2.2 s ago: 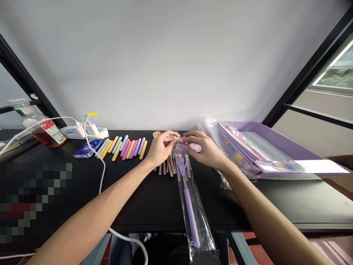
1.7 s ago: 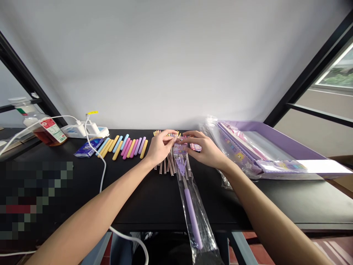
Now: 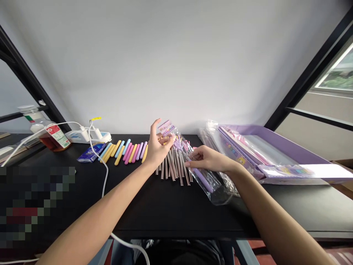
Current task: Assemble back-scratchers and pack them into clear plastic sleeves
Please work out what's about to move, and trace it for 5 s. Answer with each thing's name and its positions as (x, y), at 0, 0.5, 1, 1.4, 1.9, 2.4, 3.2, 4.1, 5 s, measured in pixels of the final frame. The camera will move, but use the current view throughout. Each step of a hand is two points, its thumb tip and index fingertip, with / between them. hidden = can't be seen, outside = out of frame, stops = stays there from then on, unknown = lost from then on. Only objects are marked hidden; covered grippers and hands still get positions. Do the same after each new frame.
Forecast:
purple back-scratcher in clear sleeve: (192, 165) (195, 160) (192, 164) (201, 153) (266, 128) (247, 147) stops
pink claw on telescopic metal rod: (186, 169) (186, 169) (186, 169) (186, 169) (186, 169) (186, 169) (186, 169) (190, 155) (178, 153)
pink handle grip: (132, 153) (132, 153) (132, 153) (132, 153) (132, 153) (132, 153) (132, 153) (132, 153) (152, 148)
left hand: (175, 137)/(162, 120) (178, 140)/(168, 121) (178, 141)/(167, 122) (182, 133)/(167, 115) (236, 155)/(234, 150) (240, 160)/(240, 154) (188, 144)/(186, 149) (165, 148)/(165, 150) (139, 152)/(142, 152)
right hand: (184, 168)/(201, 168) (184, 157)/(189, 153) (185, 162)/(194, 166) (193, 144)/(196, 147) (259, 124)/(262, 126) (243, 145)/(245, 137) (208, 143)/(205, 144) (186, 152)/(189, 147) (175, 155)/(181, 149)

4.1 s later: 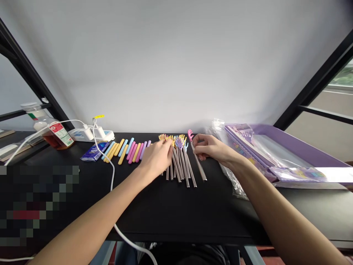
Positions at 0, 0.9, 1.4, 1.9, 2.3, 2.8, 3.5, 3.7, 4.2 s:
pink claw on telescopic metal rod: (196, 155) (184, 153) (193, 144) (210, 131) (207, 131) (211, 130) (208, 135) (208, 135) (198, 143)
pink handle grip: (140, 152) (158, 147) (169, 144) (174, 152) (172, 152) (172, 152) (173, 149) (172, 147) (160, 148)
left hand: (170, 147)/(170, 149) (143, 151)/(146, 151) (166, 149)/(174, 137) (171, 156)/(177, 154) (174, 153)/(175, 153) (180, 151)/(178, 150) (177, 149)/(177, 148) (177, 148)/(177, 147) (170, 148)/(167, 154)
right hand: (193, 152)/(196, 147) (181, 155)/(187, 148) (191, 142)/(191, 136) (207, 131)/(211, 130) (204, 130)/(207, 130) (205, 130)/(206, 130) (200, 137)/(201, 136) (199, 136)/(201, 138) (201, 146)/(204, 143)

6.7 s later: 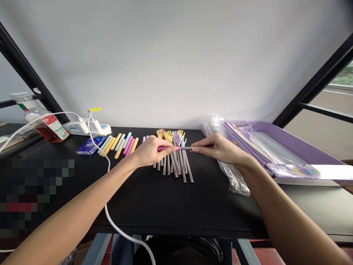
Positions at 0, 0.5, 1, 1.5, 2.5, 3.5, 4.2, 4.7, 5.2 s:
pink claw on telescopic metal rod: (195, 148) (195, 152) (194, 156) (194, 150) (195, 149) (197, 139) (195, 129) (212, 131) (217, 131)
pink handle grip: (168, 149) (170, 153) (173, 156) (166, 149) (169, 150) (170, 143) (139, 142) (151, 140) (136, 133)
left hand: (177, 150)/(172, 157) (181, 155)/(170, 159) (181, 159)/(169, 158) (178, 150)/(163, 155) (181, 152)/(176, 158) (176, 145)/(180, 140) (153, 141)/(146, 149) (168, 139)/(161, 146) (155, 134)/(152, 137)
right hand: (191, 150)/(188, 153) (191, 153)/(197, 162) (189, 157)/(194, 165) (188, 154)/(186, 156) (190, 150)/(193, 157) (195, 141)/(194, 142) (228, 114)/(234, 120) (261, 110)/(252, 122) (302, 116)/(292, 127)

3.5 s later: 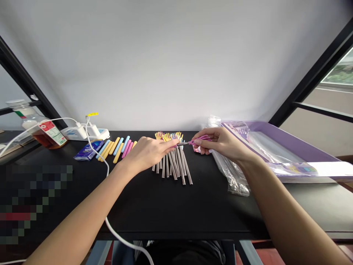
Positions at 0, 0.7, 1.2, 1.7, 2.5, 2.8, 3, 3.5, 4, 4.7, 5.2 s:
pink claw on telescopic metal rod: (195, 141) (193, 131) (209, 133) (214, 132) (207, 136) (217, 129) (209, 132) (203, 132) (195, 131) (194, 128) (197, 136)
pink handle grip: (168, 146) (137, 146) (149, 143) (134, 137) (178, 141) (161, 137) (132, 134) (151, 136) (169, 139) (176, 141) (176, 147)
left hand: (174, 148)/(178, 142) (151, 145)/(145, 153) (166, 142)/(160, 149) (153, 138)/(150, 141) (185, 142)/(182, 141) (169, 138)/(170, 139) (144, 139)/(142, 140) (158, 137)/(159, 138) (179, 139)/(172, 145) (186, 142)/(183, 144) (187, 148)/(186, 147)
right hand: (192, 144)/(192, 144) (224, 116)/(230, 121) (256, 111)/(248, 123) (295, 116)/(287, 126) (207, 132)/(200, 139) (258, 111)/(250, 124) (304, 113)/(291, 129) (228, 124)/(223, 130) (200, 126)/(202, 135) (225, 142)/(223, 138) (229, 142)/(224, 140)

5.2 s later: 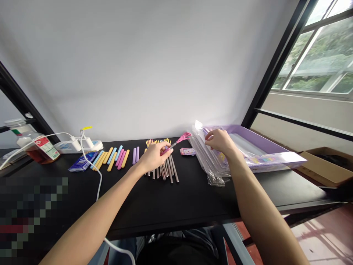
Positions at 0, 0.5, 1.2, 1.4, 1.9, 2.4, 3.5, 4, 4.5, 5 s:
pink claw on telescopic metal rod: (180, 140) (181, 140) (172, 130) (173, 132) (178, 132) (197, 125) (168, 153) (167, 155) (166, 153) (157, 141)
pink handle grip: (164, 151) (164, 151) (162, 148) (164, 159) (164, 157) (182, 147) (199, 160) (193, 157) (191, 156) (184, 154)
clear plastic sleeve: (208, 153) (208, 153) (193, 142) (183, 152) (168, 139) (164, 137) (146, 141) (141, 138) (144, 138) (145, 136)
left hand: (173, 151)/(172, 150) (173, 152)/(172, 152) (172, 143)/(175, 148) (173, 138)/(177, 149) (167, 135)/(174, 147) (163, 135)/(173, 145) (162, 139)/(160, 140) (165, 140)/(158, 144) (167, 140)/(162, 146) (167, 136)/(164, 142)
right hand: (209, 144)/(205, 142) (210, 144)/(207, 141) (193, 133)/(199, 131) (175, 149)/(174, 146) (181, 137)/(184, 139) (191, 124)/(191, 134) (180, 157)/(176, 158) (181, 158)/(180, 158) (177, 155)/(178, 157) (173, 150)/(181, 151)

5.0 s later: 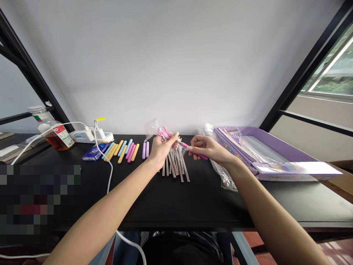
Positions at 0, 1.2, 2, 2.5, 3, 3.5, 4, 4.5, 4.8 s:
pink claw on telescopic metal rod: (169, 137) (158, 123) (156, 115) (160, 115) (158, 116) (162, 122) (162, 124) (160, 121) (164, 122)
pink handle grip: (197, 153) (181, 147) (176, 140) (175, 140) (173, 138) (175, 140) (176, 141) (176, 140) (179, 144)
clear plastic sleeve: (157, 131) (164, 129) (164, 126) (168, 129) (167, 131) (170, 134) stops
left hand: (180, 132)/(177, 139) (184, 135)/(185, 139) (191, 141)/(189, 146) (193, 147)/(189, 149) (192, 146)/(186, 149) (192, 144)/(184, 150) (193, 143)/(187, 150) (186, 138)/(186, 145) (191, 142)/(188, 145)
right hand: (187, 148)/(194, 149) (190, 157)/(200, 150) (183, 154)/(201, 151) (184, 153)/(200, 152) (194, 165)/(190, 155) (193, 171)/(191, 161) (189, 157)/(191, 158) (185, 152)/(195, 151) (187, 153)/(197, 148)

